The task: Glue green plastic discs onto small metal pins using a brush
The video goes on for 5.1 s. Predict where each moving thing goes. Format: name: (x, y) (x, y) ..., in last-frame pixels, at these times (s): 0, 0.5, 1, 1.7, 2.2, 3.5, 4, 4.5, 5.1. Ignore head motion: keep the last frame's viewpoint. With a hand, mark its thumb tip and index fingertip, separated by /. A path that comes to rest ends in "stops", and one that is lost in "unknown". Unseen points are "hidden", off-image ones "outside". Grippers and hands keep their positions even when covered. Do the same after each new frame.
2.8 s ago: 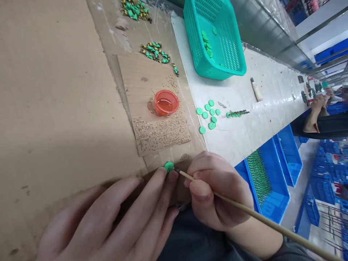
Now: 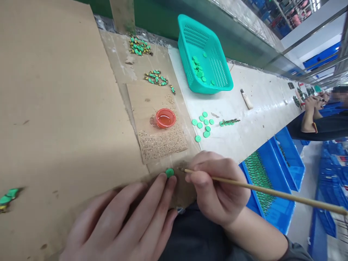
wooden glue brush with needle tip: (261, 190) (240, 195) (238, 193) (239, 187) (240, 191) (248, 183) (252, 184) outside (231, 202)
green plastic disc: (170, 173) (170, 172) (170, 172) (170, 173) (170, 172) (162, 184) stops
left hand: (166, 216)/(174, 188) (167, 221)/(174, 194) (164, 225)/(175, 202) (158, 230)/(175, 210) (157, 221)/(174, 199) unknown
right hand: (192, 177)/(194, 180) (179, 188)/(185, 193) (179, 184)/(183, 192) (182, 181)/(186, 186) (187, 180)/(186, 185) (228, 188)/(210, 181) (229, 192)/(210, 181) unknown

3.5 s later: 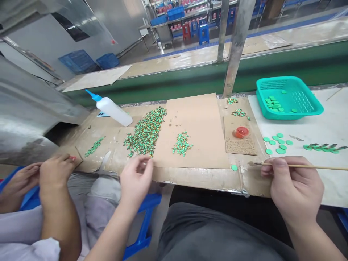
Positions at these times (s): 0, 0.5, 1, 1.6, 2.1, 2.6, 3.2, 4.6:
wooden glue brush with needle tip: (302, 166) (306, 167) (284, 203) (286, 179) (288, 154) (277, 163) (271, 149) (277, 153)
small green and gold pin figure: hidden hidden (236, 183) (232, 160) (236, 160) (237, 161) hidden hidden
left hand: (158, 159)/(156, 160) (145, 165)/(142, 167) unknown
right hand: (275, 156)/(270, 165) (275, 157)/(269, 164) (239, 187)/(238, 187) (290, 174)/(275, 156) (280, 159)/(278, 152) (268, 167)/(262, 166) (245, 159)/(243, 169) (242, 162)/(241, 167)

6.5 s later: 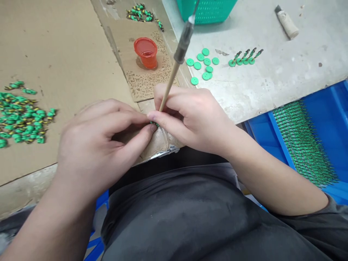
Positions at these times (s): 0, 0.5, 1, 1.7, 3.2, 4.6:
wooden glue brush with needle tip: (176, 65) (167, 62) (231, 86) (217, 98) (228, 90) (236, 82)
green plastic disc: (154, 126) (155, 125) (154, 123) hidden (174, 120) (178, 122)
small green and gold pin figure: (153, 124) (153, 123) (151, 118) hidden (173, 118) (175, 121)
right hand: (145, 113)/(161, 125) (144, 112)/(161, 126) (180, 110)/(188, 123) (180, 112)/(183, 127) (189, 107)/(195, 123) (187, 103)/(197, 119)

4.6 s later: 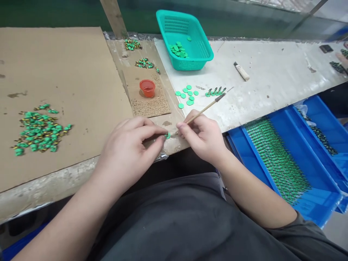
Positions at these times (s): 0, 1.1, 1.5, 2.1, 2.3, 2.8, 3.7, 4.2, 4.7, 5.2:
wooden glue brush with needle tip: (204, 110) (214, 105) (206, 110) (192, 115) (184, 119) (243, 135) (248, 133) (253, 125) (250, 127) (245, 128)
green plastic disc: (168, 136) (172, 139) (172, 138) (173, 140) (176, 135) (182, 126) (202, 91) (205, 90) (204, 93) (204, 93)
small green and gold pin figure: (166, 135) (171, 138) (170, 137) (171, 139) (174, 134) (181, 123) (204, 87) (206, 87) stops
green plastic disc: (196, 93) (196, 93) (196, 93) (196, 93) (196, 93) (196, 93) (196, 93) (196, 93) (196, 93) (180, 108)
left hand: (161, 135)/(167, 135) (171, 140)/(176, 138) (170, 138)/(171, 136) (166, 137)/(168, 141) (167, 138)/(167, 142) (183, 127)/(176, 128) (199, 91)/(192, 84) (205, 94)/(200, 86) (193, 81)/(184, 77) (181, 109)/(171, 106)
right hand: (174, 123)/(182, 133) (180, 119)/(186, 127) (178, 127)/(184, 136) (169, 135)/(179, 143) (167, 134)/(175, 142) (220, 135)/(219, 145) (235, 133)/(231, 144) (237, 126)/(236, 135) (238, 128)/(234, 134) (235, 142)/(228, 141)

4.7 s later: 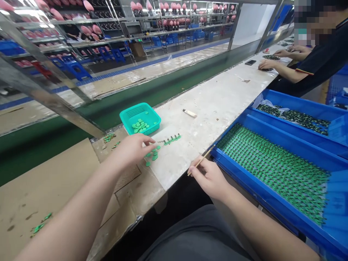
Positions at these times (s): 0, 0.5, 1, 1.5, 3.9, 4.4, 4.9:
wooden glue brush with needle tip: (200, 162) (191, 168) (140, 179) (146, 176) (125, 161) (132, 170) (136, 189)
green plastic disc: (158, 147) (147, 168) (132, 197) (128, 202) hidden (132, 198) (135, 197)
left hand: (154, 142)/(148, 142) (149, 169)/(142, 170) (125, 200)/(134, 197) (129, 203)/(129, 206) unknown
right hand: (190, 168)/(190, 173) (186, 184)/(182, 185) (139, 178)/(143, 181) (136, 184)/(141, 189) (114, 174)/(118, 179) (121, 181)/(124, 186) (124, 199)/(126, 202)

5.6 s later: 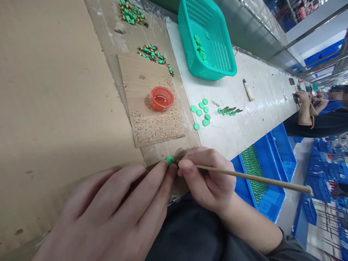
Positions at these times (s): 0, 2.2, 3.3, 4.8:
wooden glue brush with needle tip: (242, 175) (210, 67) (236, 175) (246, 162)
left hand: (152, 208)/(172, 179) (163, 193)/(173, 172) (159, 206)/(171, 182) (174, 194)/(162, 190)
right hand: (178, 167)/(186, 177) (167, 79)/(171, 98) (180, 169)/(180, 173) (213, 166)/(208, 165)

